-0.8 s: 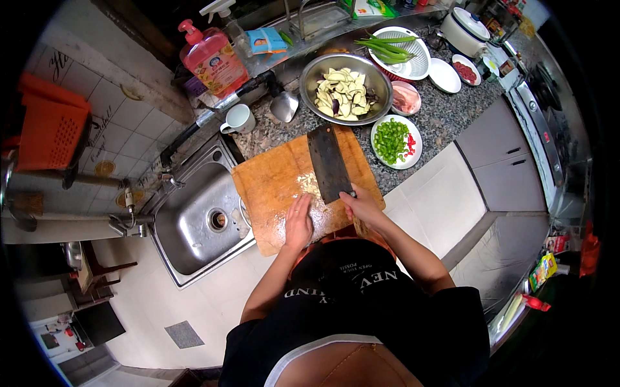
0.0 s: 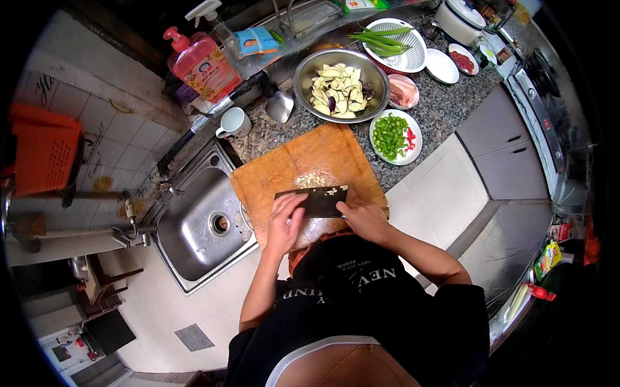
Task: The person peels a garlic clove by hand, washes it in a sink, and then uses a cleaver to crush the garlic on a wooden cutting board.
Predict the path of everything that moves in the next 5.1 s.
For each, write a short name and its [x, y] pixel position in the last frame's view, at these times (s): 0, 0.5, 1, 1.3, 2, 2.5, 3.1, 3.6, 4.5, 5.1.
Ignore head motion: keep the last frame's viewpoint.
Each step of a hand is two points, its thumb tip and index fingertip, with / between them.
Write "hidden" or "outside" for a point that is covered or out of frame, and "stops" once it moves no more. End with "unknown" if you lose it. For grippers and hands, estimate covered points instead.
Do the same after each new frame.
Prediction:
cleaver with wooden handle: [318, 202] [323, 220] [326, 213] [329, 212] [336, 208] [334, 214] [333, 214] [352, 206] [342, 195] [423, 157]
chopped garlic pieces: [312, 180] [312, 180] [312, 180] [312, 180] [312, 180] [312, 180] [312, 180] [312, 180] [328, 167] [431, 127]
left hand: [303, 211]/[304, 196] [336, 229]/[342, 201] [325, 214]/[324, 187] [317, 221]/[317, 198] [315, 208]/[313, 195] [315, 208]/[316, 198] [293, 189]/[297, 182] [320, 190]/[307, 171] [336, 170]/[326, 156] [419, 133]/[418, 132]
right hand: [342, 219]/[345, 209] [339, 237]/[344, 220] [343, 236]/[347, 218] [353, 227]/[354, 217] [369, 223]/[364, 217] [367, 227]/[362, 223] [367, 230]/[369, 226] [361, 229]/[361, 235] [348, 217]/[347, 221] [423, 178]/[421, 181]

